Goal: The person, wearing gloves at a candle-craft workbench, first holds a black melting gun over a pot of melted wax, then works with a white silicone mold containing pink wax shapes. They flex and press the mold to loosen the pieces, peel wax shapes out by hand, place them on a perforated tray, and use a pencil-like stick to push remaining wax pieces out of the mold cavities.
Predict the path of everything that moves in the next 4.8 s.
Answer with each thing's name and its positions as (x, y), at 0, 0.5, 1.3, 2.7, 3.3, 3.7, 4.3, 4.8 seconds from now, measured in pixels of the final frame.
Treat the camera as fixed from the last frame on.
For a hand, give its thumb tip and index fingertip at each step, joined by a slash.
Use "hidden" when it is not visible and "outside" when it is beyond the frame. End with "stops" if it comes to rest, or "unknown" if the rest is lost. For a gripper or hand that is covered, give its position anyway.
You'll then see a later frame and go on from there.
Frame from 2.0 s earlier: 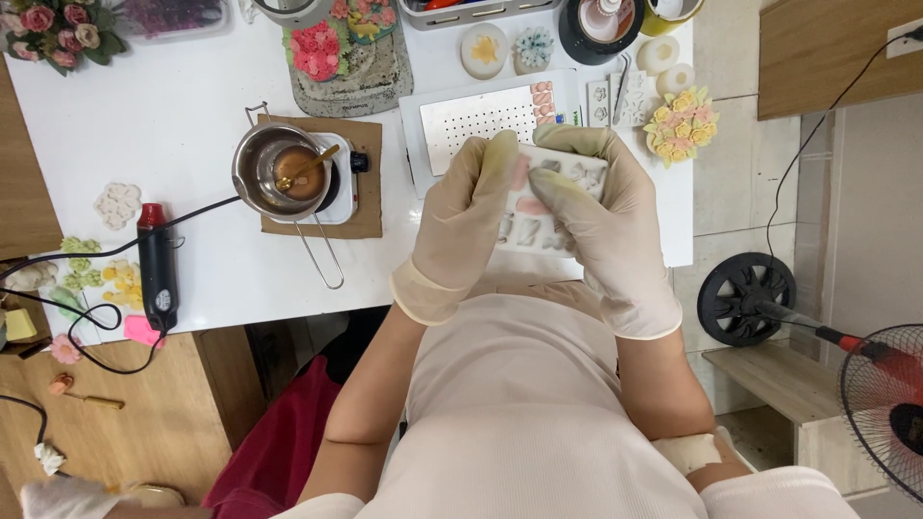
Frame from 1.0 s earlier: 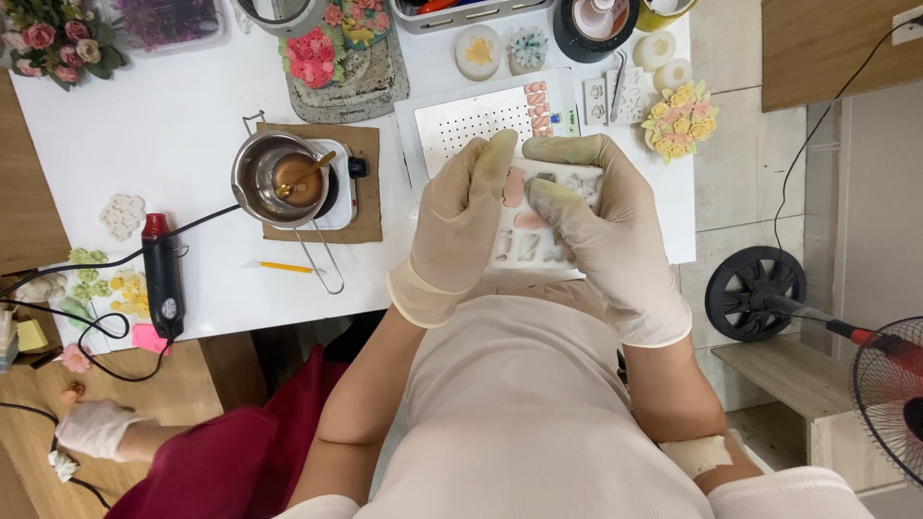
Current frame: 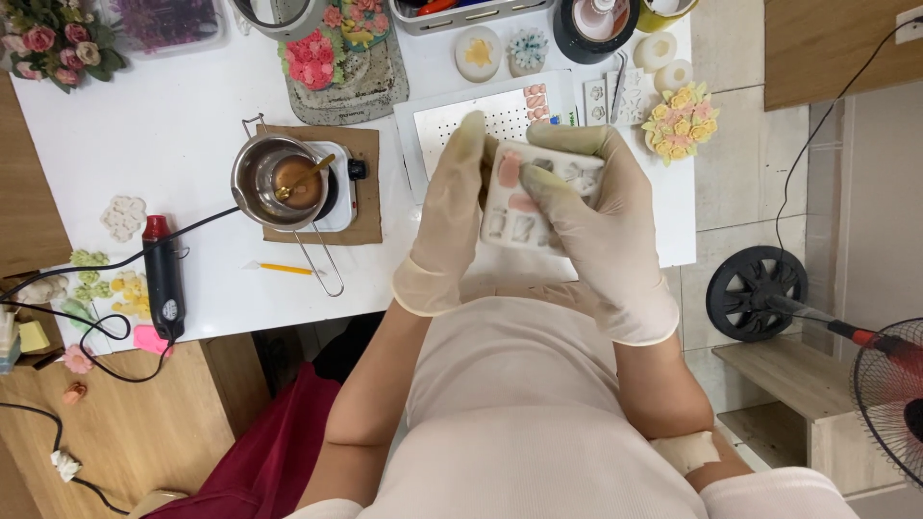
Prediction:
white silicone mold: (541, 199) (516, 172) (560, 182) (521, 163) (536, 160) (575, 139) (578, 143) (518, 165)
small pink wax piece: (509, 170) (519, 163) (534, 151) hidden (505, 157) (518, 139) (486, 150) hidden
pink wax fragment: hidden hidden hidden hidden hidden hidden (587, 110) (517, 135)
left hand: (468, 151)/(494, 127) (466, 136)/(517, 114) (511, 150)/(527, 151) (473, 135)/(516, 108) (471, 133)/(499, 102) (465, 131)/(505, 94) (428, 135)/(475, 103) (221, 194)/(243, 167)
right hand: (536, 172)/(542, 139) (509, 188)/(498, 149) (553, 158)/(560, 131) (511, 187)/(504, 162) (521, 172)/(536, 158) (556, 146)/(592, 123) (601, 129)/(624, 104) (529, 151)/(551, 125)

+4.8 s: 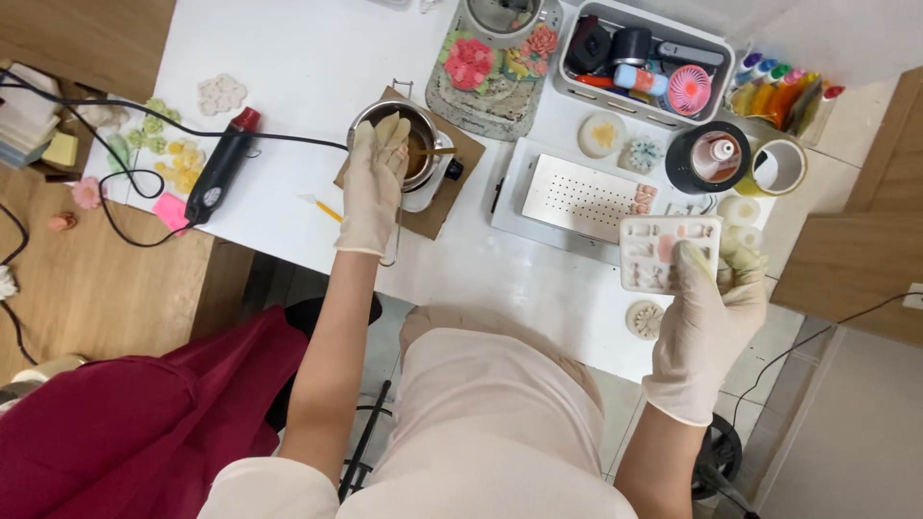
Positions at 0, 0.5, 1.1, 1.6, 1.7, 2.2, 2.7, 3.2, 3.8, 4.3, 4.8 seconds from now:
white silicone mold: (668, 254) (620, 258) (630, 277) (625, 283) (625, 283) (624, 282) (602, 273) (500, 220) (273, 183) (442, 160) (658, 224)
pink wax fragment: (682, 231) hidden hidden hidden hidden hidden hidden (566, 194) hidden hidden hidden
left hand: (371, 128)/(397, 116) (566, 196)/(581, 196) (631, 234)/(622, 236) (624, 244)/(636, 236) (622, 249)/(645, 236) (618, 250)/(646, 236) (599, 237)/(608, 230) (480, 185)/(483, 191) (221, 169)/(247, 179) (396, 162)/(408, 158) (561, 227)/(593, 237)
right hand: (688, 249)/(717, 239) (641, 254)/(660, 228) (649, 267)/(682, 238) (642, 275)/(668, 250) (641, 276)/(669, 250) (645, 273)/(665, 247) (625, 264)/(639, 242) (570, 208)/(567, 196) (367, 137)/(372, 129) (486, 169)/(467, 148) (696, 260)/(699, 217)

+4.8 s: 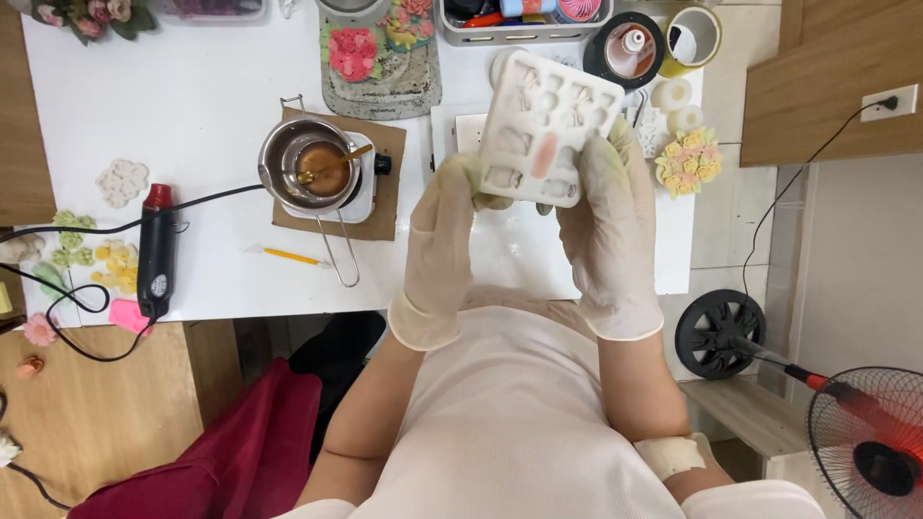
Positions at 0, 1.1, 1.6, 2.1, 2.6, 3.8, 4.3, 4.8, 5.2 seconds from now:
white silicone mold: (549, 130) (631, 160) (405, 151) (98, 368) (108, 368) (248, 189) (458, 160) (514, 182) (450, 181)
yellow stick tool with white tips: (291, 257) (291, 257) (291, 257) (291, 257) hidden (511, 267) (612, 234) (622, 229) (571, 211)
left hand: (458, 175)/(498, 171) (567, 158)/(584, 146) (347, 170)/(365, 137) (70, 424)/(59, 388) (64, 426)/(73, 381) (186, 250)/(228, 180) (402, 213)/(431, 149) (478, 229)/(493, 172) (412, 229)/(429, 176)
right hand: (599, 149)/(587, 105) (699, 168)/(678, 129) (613, 185)/(587, 160) (293, 358)/(285, 345) (278, 266)/(284, 264) (428, 255)/(430, 253) (543, 223)/(556, 213) (588, 238)/(593, 233) (520, 225)/(525, 232)

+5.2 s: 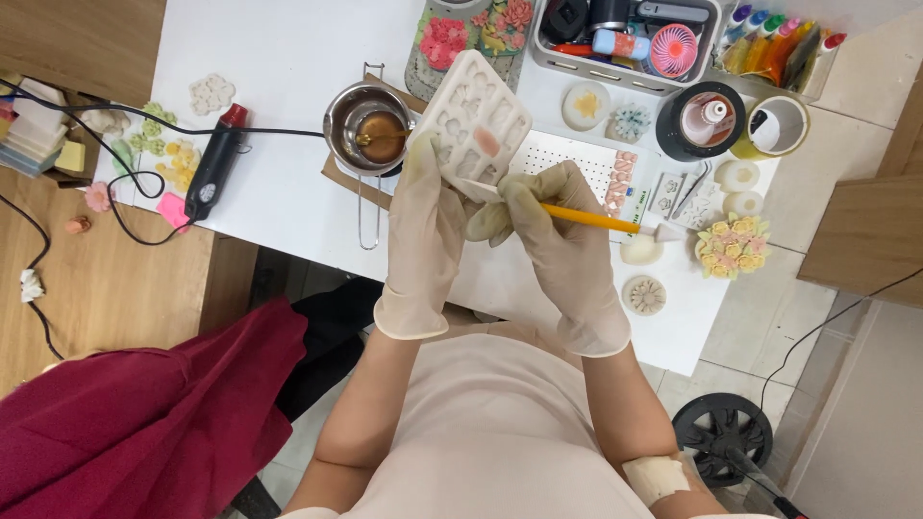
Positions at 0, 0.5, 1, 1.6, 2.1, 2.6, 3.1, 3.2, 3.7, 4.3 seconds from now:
white silicone mold: (470, 125) (254, 139) (338, 170) (341, 168) (341, 170) (353, 175) (351, 176) (350, 177) (327, 159) (357, 98)
yellow stick tool with white tips: (577, 215) (431, 141) (406, 142) (408, 148) (429, 142) (425, 149) (398, 143) (395, 146) (429, 138) (411, 173)
left hand: (419, 152)/(455, 117) (207, 142)/(242, 119) (298, 164)/(328, 153) (296, 166)/(323, 153) (298, 169)/(324, 156) (310, 173)/(332, 160) (308, 174)/(332, 161) (307, 175)/(331, 161) (284, 161)/(314, 150) (309, 116)/(338, 93)
right hand: (517, 189)/(521, 200) (412, 120)/(399, 124) (382, 129)/(383, 128) (384, 137)/(387, 138) (402, 126)/(402, 129) (397, 133)/(399, 139) (373, 137)/(372, 120) (372, 140)/(369, 122) (396, 132)/(401, 128) (375, 137)/(377, 132)

